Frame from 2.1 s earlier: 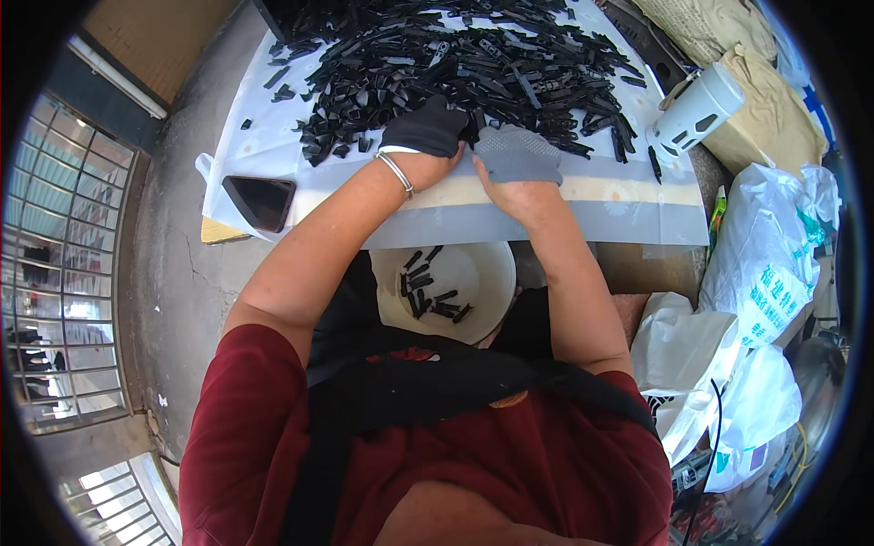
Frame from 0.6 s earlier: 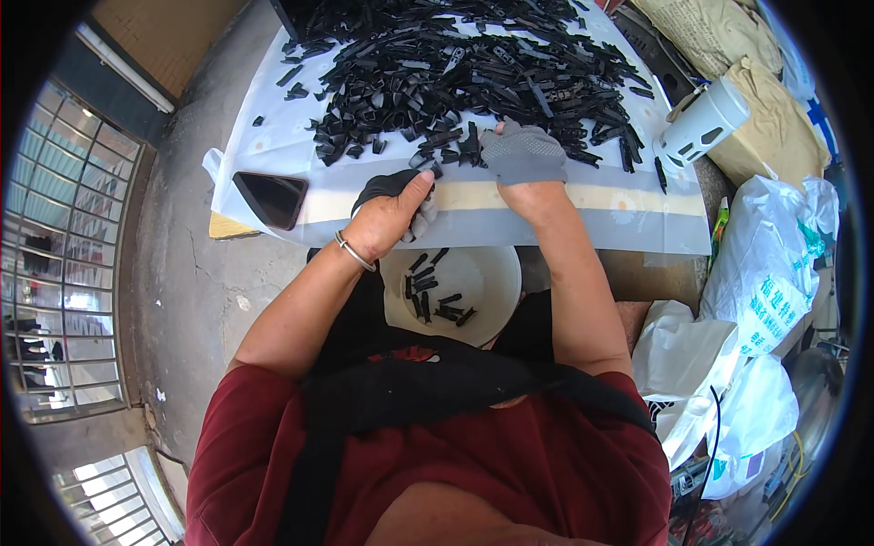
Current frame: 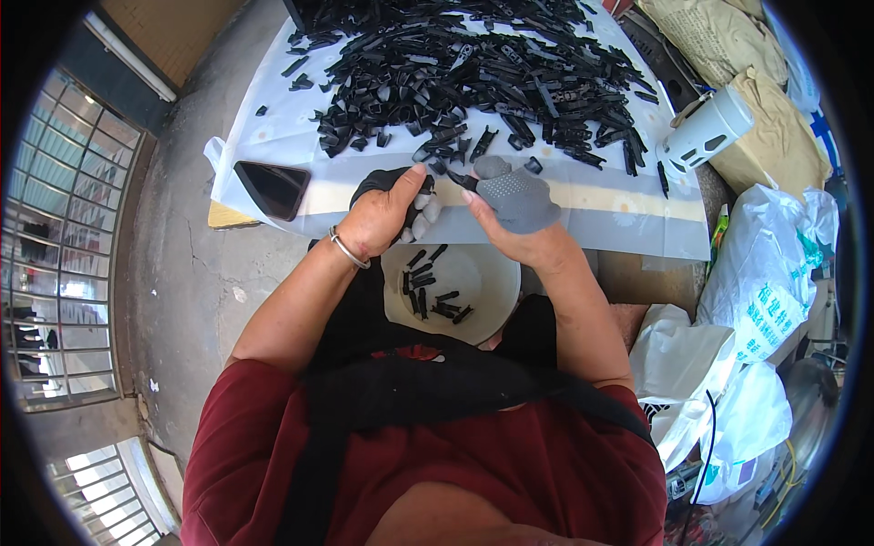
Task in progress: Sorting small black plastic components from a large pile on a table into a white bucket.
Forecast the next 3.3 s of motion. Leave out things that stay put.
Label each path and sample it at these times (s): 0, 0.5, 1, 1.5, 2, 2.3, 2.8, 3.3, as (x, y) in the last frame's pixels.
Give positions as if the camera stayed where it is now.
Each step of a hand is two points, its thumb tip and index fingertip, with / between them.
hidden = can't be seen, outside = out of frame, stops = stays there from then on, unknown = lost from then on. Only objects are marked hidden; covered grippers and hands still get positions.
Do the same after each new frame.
long black plastic clip: (462, 179) (447, 197) (437, 225) hidden hidden hidden hidden hidden
long black plastic clip: (482, 143) (482, 143) (482, 143) (474, 140) (422, 209) (433, 204) (452, 208) (441, 225)
left hand: (418, 163)/(432, 198) (427, 167)/(434, 199) (426, 207)/(406, 219) (402, 149)/(399, 133) (422, 223)/(439, 186) (439, 213)/(446, 175) (417, 182)/(439, 203) (436, 206)/(438, 221)
right hand: (469, 193)/(476, 174) (458, 214)/(470, 195) (460, 220)/(464, 212) (504, 150)/(494, 130) (441, 215)/(434, 194) (440, 223)/(445, 209) (467, 219)/(471, 202) (438, 236)/(447, 220)

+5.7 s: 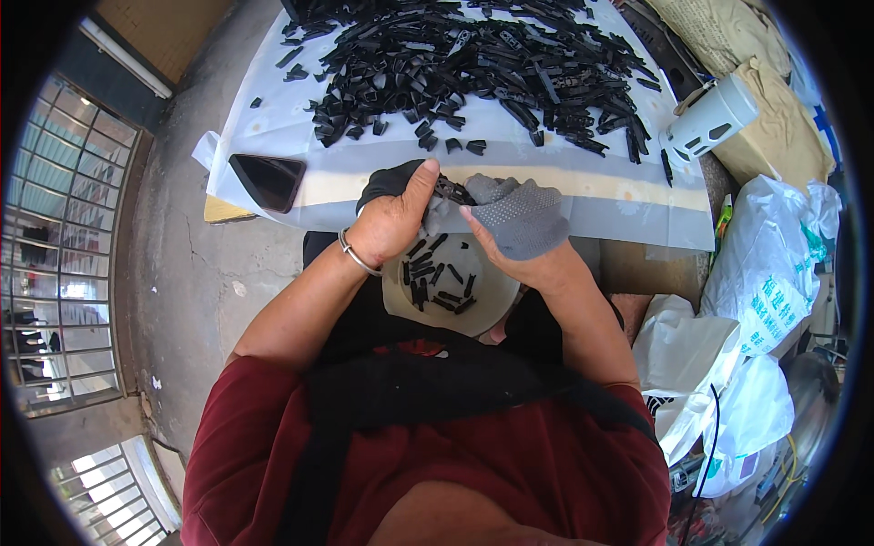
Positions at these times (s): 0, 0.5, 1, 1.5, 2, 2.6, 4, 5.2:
long black plastic clip: (453, 191) (462, 218) hidden hidden hidden hidden hidden hidden
long black plastic clip: (586, 143) (586, 143) (586, 143) (586, 143) (586, 143) (547, 144) (317, 300) hidden
left hand: (431, 161)/(438, 186) (455, 189)/(454, 206) (454, 255)/(445, 245) (493, 249)/(496, 241) (515, 247)/(525, 238) (494, 301)/(495, 289) (321, 243)/(363, 259) (468, 165)/(477, 147)
right hand: (468, 219)/(475, 197) (464, 235)/(468, 207) (544, 214)/(549, 201) (536, 229)/(536, 205) (564, 202)/(564, 185) (556, 157)/(561, 142) (390, 298)/(400, 270) (585, 152)/(583, 143)

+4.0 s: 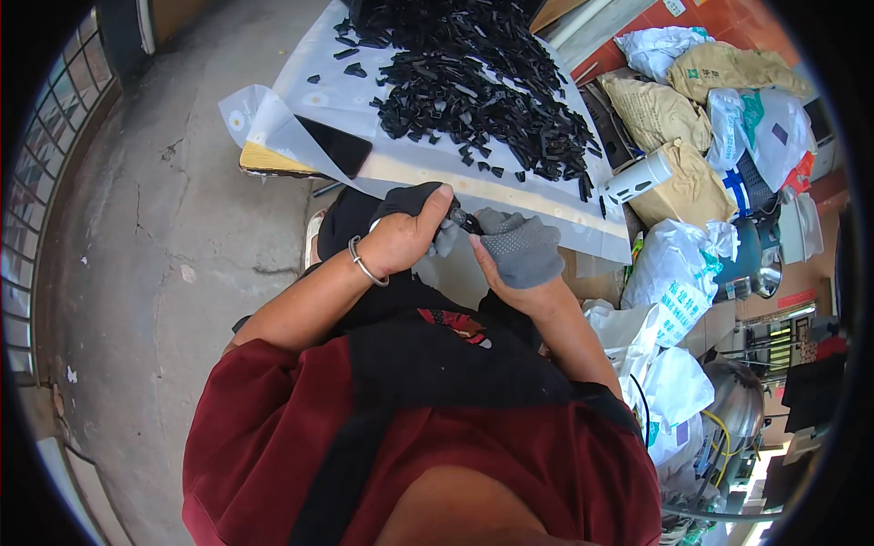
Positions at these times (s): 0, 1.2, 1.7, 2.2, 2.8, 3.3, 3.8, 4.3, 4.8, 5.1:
long black plastic clip: hidden hidden (529, 191) (530, 188) (487, 208) (496, 213) (489, 236) hidden hidden hidden
long black plastic clip: hidden hidden hidden hidden hidden hidden hidden (529, 179) (498, 210) (503, 209)
small black plastic cap: (520, 176) (520, 176) (520, 176) (520, 176) (520, 176) (520, 176) (520, 176) (507, 176) (492, 208) (499, 198)
small black plastic cap: hidden hidden (485, 164) (491, 186) (484, 202) (492, 202) hidden hidden hidden hidden
left hand: (450, 190)/(448, 217) (491, 180)/(497, 170) (481, 161)/(479, 157) (487, 182)/(481, 168) (481, 193)/(473, 208) (493, 187)/(480, 206) (502, 200)/(487, 195) (502, 176)/(500, 172) (490, 213)/(483, 206) (490, 194)/(483, 193)
right hand: (476, 242)/(482, 225) (556, 188)/(553, 182) (540, 201)/(541, 193) (531, 203)/(536, 183) (495, 218)/(497, 209) (503, 229)/(507, 220) (517, 214)/(518, 208) (530, 191)/(534, 186) (504, 219)/(511, 209) (510, 219)/(511, 209)

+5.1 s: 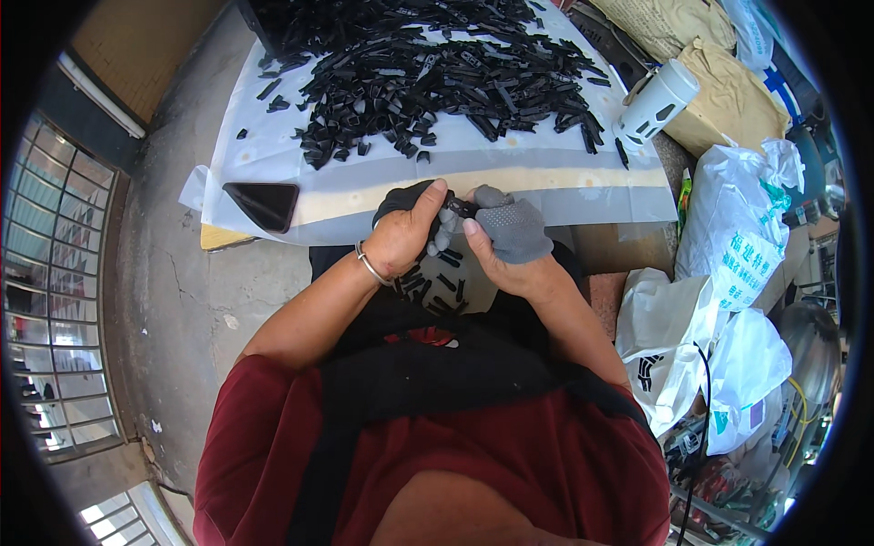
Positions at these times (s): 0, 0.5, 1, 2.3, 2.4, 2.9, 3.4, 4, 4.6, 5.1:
long black plastic clip: hidden hidden hidden hidden hidden hidden hidden hidden (468, 178) (443, 227)
left hand: (438, 194)/(444, 188) (451, 201)/(449, 218) (424, 157)/(426, 147) (435, 198)/(440, 214) (435, 200)/(437, 216) (449, 214)/(433, 227) (428, 142)/(433, 139) (422, 152)/(427, 142) (427, 209)/(426, 165) (423, 221)/(435, 221)
right hand: (463, 224)/(468, 208) (457, 241)/(461, 226) (514, 138)/(521, 124) (465, 241)/(467, 221) (464, 244)/(468, 222) (446, 250)/(452, 231) (491, 151)/(495, 140) (475, 106)/(485, 104) (480, 198)/(474, 179) (441, 250)/(438, 224)

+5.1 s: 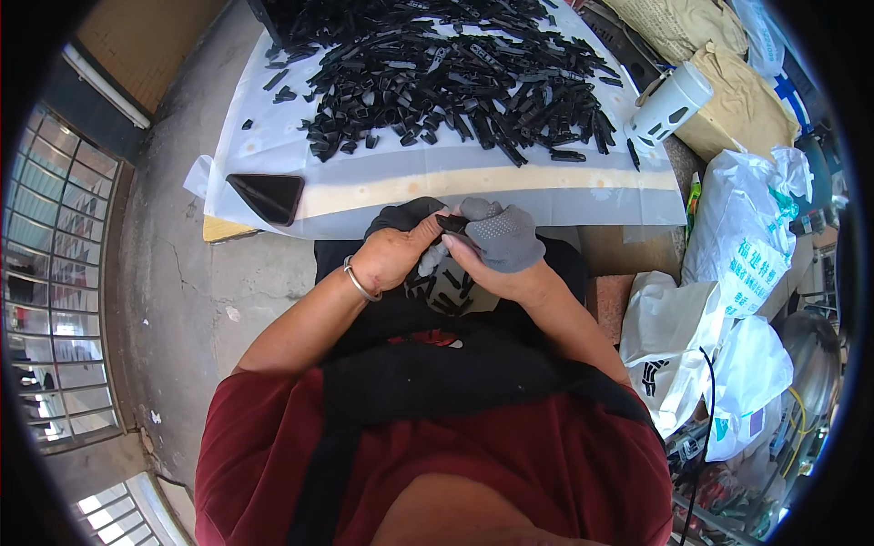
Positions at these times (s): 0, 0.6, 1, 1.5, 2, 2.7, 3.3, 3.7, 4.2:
long black plastic clip: (452, 224) (451, 241) (438, 235) (447, 231) (444, 244) hidden hidden hidden hidden
long black plastic clip: hidden hidden hidden hidden hidden (464, 196) (453, 215) hidden hidden
left hand: (432, 217)/(443, 217) (443, 216)/(443, 201) (435, 217)/(440, 221) (432, 205)/(438, 215) (445, 222)/(429, 226) (440, 207)/(439, 198) (417, 188)/(431, 205) (443, 208)/(442, 223) (428, 143)/(429, 134)
right hand: (450, 247)/(447, 221) (443, 257)/(442, 228) (444, 245)/(447, 221) (465, 248)/(471, 230) (453, 258)/(459, 244) (468, 198)/(475, 185) (463, 233)/(467, 219) (453, 243)/(457, 227) (533, 153)/(533, 143)

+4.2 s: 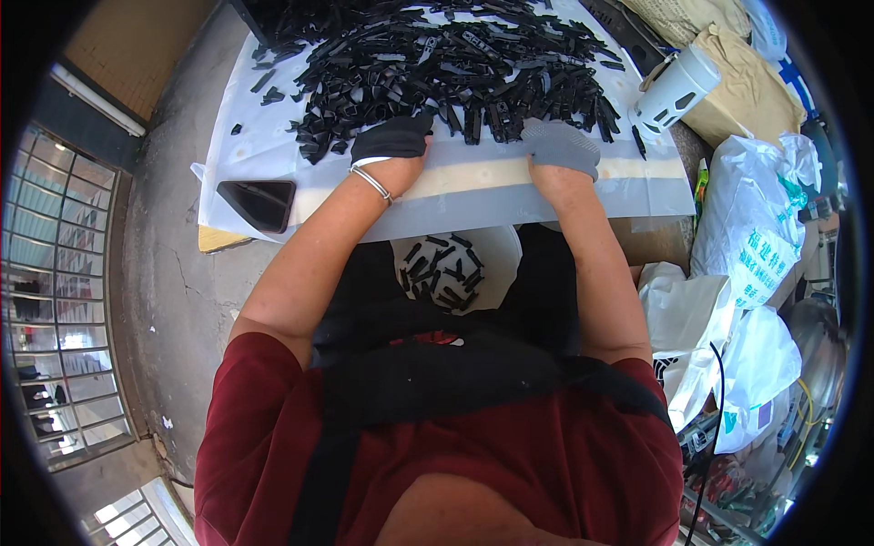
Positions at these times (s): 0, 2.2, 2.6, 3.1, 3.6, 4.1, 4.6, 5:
long black plastic clip: hidden hidden (454, 218) (446, 273) (448, 225) hidden hidden hidden
left hand: (424, 137)/(424, 127) (403, 128)/(409, 123) (434, 219)/(429, 216) (438, 261)/(444, 251) (414, 193)/(434, 205) (444, 214)/(447, 226) (403, 128)/(402, 118) (424, 192)/(416, 156)
right hand: (535, 143)/(534, 133) (543, 155)/(557, 148) (472, 228)/(460, 205) (450, 283)/(442, 251) (459, 241)/(465, 227) (452, 258)/(457, 236) (524, 128)/(517, 111) (480, 198)/(482, 180)

